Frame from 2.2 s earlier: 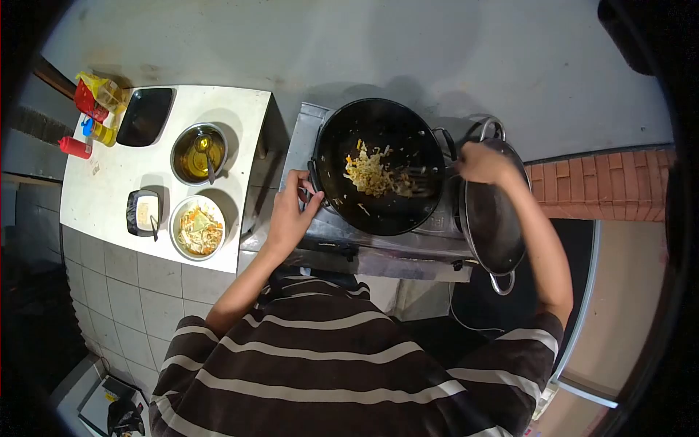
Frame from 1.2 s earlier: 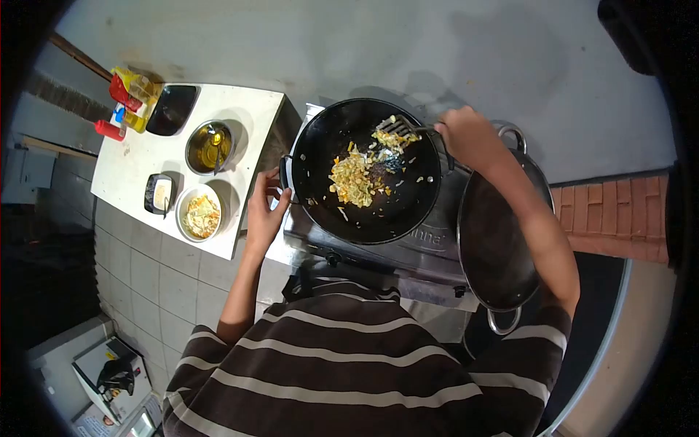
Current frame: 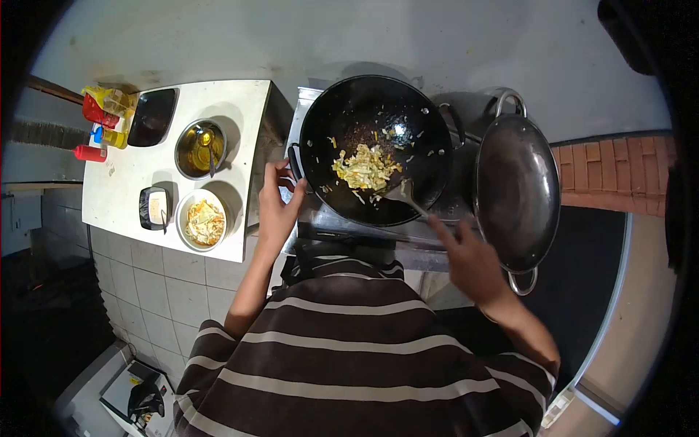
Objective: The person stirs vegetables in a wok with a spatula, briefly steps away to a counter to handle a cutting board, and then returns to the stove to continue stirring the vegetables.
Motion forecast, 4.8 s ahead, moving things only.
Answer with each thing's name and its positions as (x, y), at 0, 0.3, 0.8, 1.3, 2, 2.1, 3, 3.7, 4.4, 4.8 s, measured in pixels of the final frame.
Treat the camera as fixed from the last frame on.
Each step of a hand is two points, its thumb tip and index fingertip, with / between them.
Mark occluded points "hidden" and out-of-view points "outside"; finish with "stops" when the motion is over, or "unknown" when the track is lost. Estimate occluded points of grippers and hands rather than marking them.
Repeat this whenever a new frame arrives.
slotted metal spatula: (415, 205) (409, 190) (408, 186) (417, 153) (365, 121) (348, 101) (380, 124) (391, 137) (374, 129) (433, 115)
right hand: (454, 252)/(433, 216) (434, 242)/(425, 205) (422, 241)/(428, 207) (443, 151)/(449, 161) (386, 110)/(375, 106) (376, 88)/(364, 83) (406, 112)/(400, 107) (423, 135)/(425, 146) (408, 122)/(408, 127) (459, 110)/(457, 108)

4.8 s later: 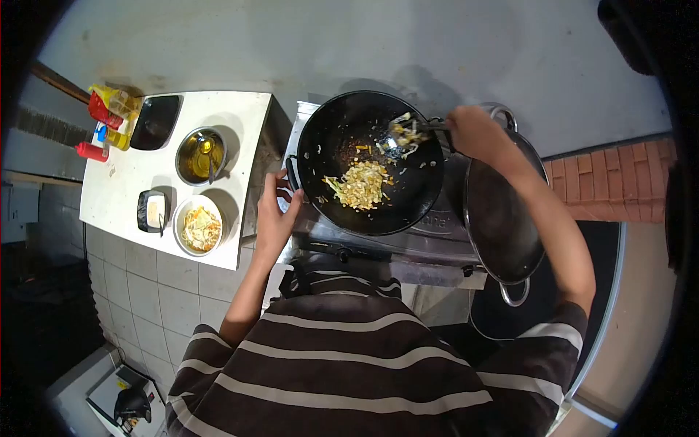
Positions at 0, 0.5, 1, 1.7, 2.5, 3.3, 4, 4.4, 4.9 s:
slotted metal spatula: (424, 129) (431, 147) (375, 180) (367, 127) (365, 128) (380, 148) (371, 140) (387, 146) (393, 149)
right hand: (449, 124)/(448, 122) (454, 134)/(454, 134) (399, 195)/(394, 200) (402, 132)/(395, 127) (399, 140)/(389, 129) (420, 155)/(407, 145) (417, 145)/(393, 136) (418, 153)/(416, 154) (425, 154)/(424, 149)

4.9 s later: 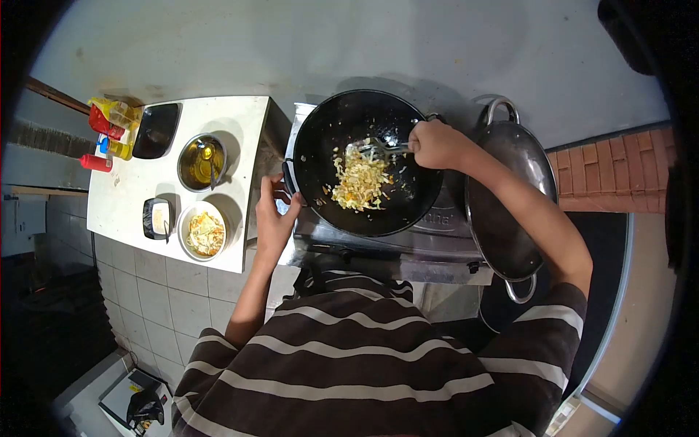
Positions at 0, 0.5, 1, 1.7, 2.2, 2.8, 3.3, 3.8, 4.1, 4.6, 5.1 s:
slotted metal spatula: (389, 149) (407, 138) (425, 163) (385, 178) (397, 228) (385, 215) (384, 194) (402, 164) (383, 106) (343, 103) (343, 148)
right hand: (422, 152)/(420, 146) (426, 130)/(427, 126) (441, 138)/(451, 147) (400, 200)/(402, 197) (419, 274)/(414, 242) (402, 265)/(398, 234) (403, 238)/(400, 213) (435, 157)/(443, 163) (407, 99)/(403, 93) (363, 95)/(356, 86) (369, 141)/(354, 135)

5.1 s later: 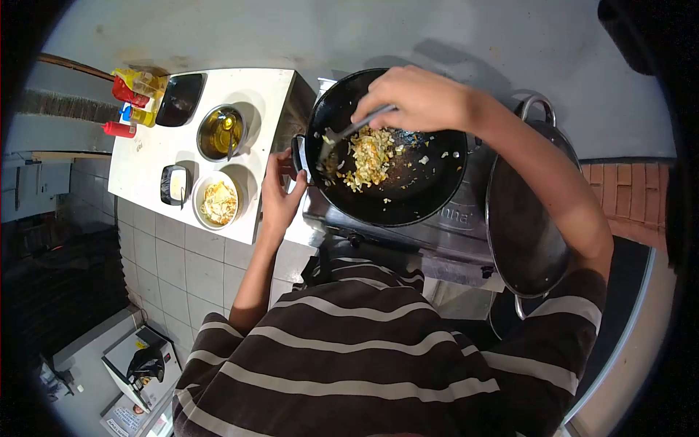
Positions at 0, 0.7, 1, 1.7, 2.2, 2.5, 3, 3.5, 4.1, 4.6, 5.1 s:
slotted metal spatula: (349, 130) (381, 108) (387, 125) (355, 98) (433, 125) (412, 159) (392, 119) (387, 147) (403, 184) (379, 185) (391, 201)
left hand: (303, 173)/(292, 153) (303, 171)/(290, 151) (303, 172)/(291, 153) (304, 172)/(291, 152) (303, 174)/(291, 153) (303, 173)/(290, 152) (303, 173)/(290, 152) (302, 173)/(288, 153) (305, 173)/(292, 154) (304, 175)/(291, 153) (295, 185)/(289, 151)
right hand: (378, 125)/(364, 117) (412, 103)/(404, 94) (408, 111)/(405, 112) (380, 86)/(373, 79) (468, 122)/(468, 117) (426, 159)/(434, 167) (444, 145)/(426, 116) (454, 174)/(423, 146) (421, 235)/(422, 202) (390, 236)/(393, 205) (398, 262)/(402, 231)

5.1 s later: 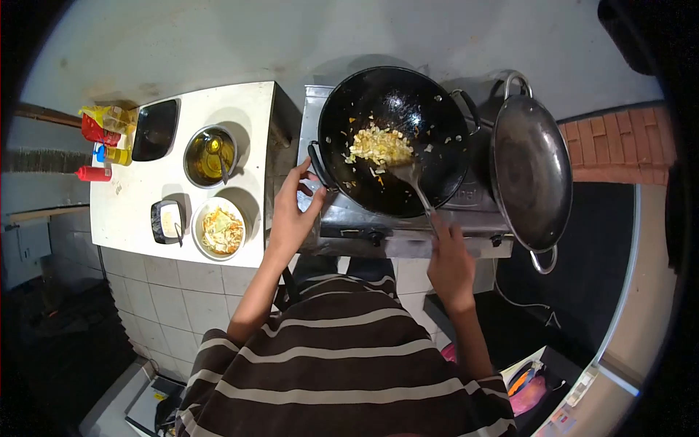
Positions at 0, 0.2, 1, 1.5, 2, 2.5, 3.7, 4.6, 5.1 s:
left hand: (323, 192)/(310, 158) (315, 199)/(305, 167) (482, 368)/(486, 367) (484, 405)/(484, 401) (499, 422)/(496, 423) (501, 421)/(499, 422) (509, 422)/(506, 422) (510, 427)/(507, 428) (508, 429)/(505, 430)
right hand: (436, 245)/(435, 216) (426, 236)/(439, 213) (415, 404)/(446, 392) (451, 431)/(463, 422) (486, 430)/(491, 426) outside outside stops

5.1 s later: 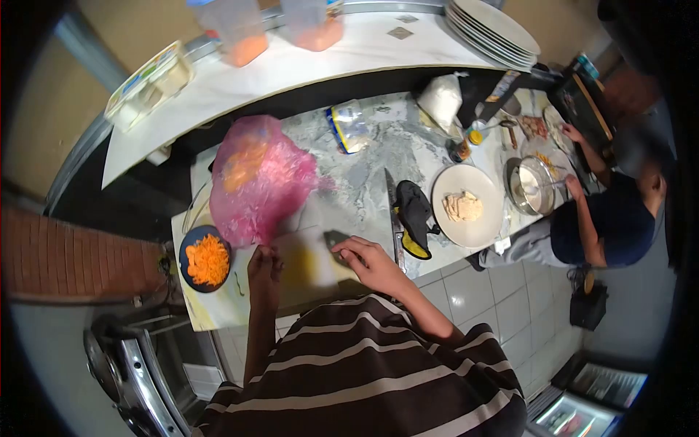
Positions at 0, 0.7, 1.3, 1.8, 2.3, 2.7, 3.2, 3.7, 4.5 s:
slotted metal spatula: (144, 425) (144, 425) (144, 425) (144, 425) (144, 425) (136, 426) (128, 416) (126, 432) (126, 427)
left hand: (267, 248)/(271, 257) (209, 371)/(214, 343) outside outside outside outside stops
right hand: (345, 254)/(337, 250) (254, 402)/(229, 381) outside outside (148, 434)/(141, 430) (136, 428)/(132, 427) (121, 417)/(121, 417) (122, 435)/(120, 432) (118, 427)/(118, 427)

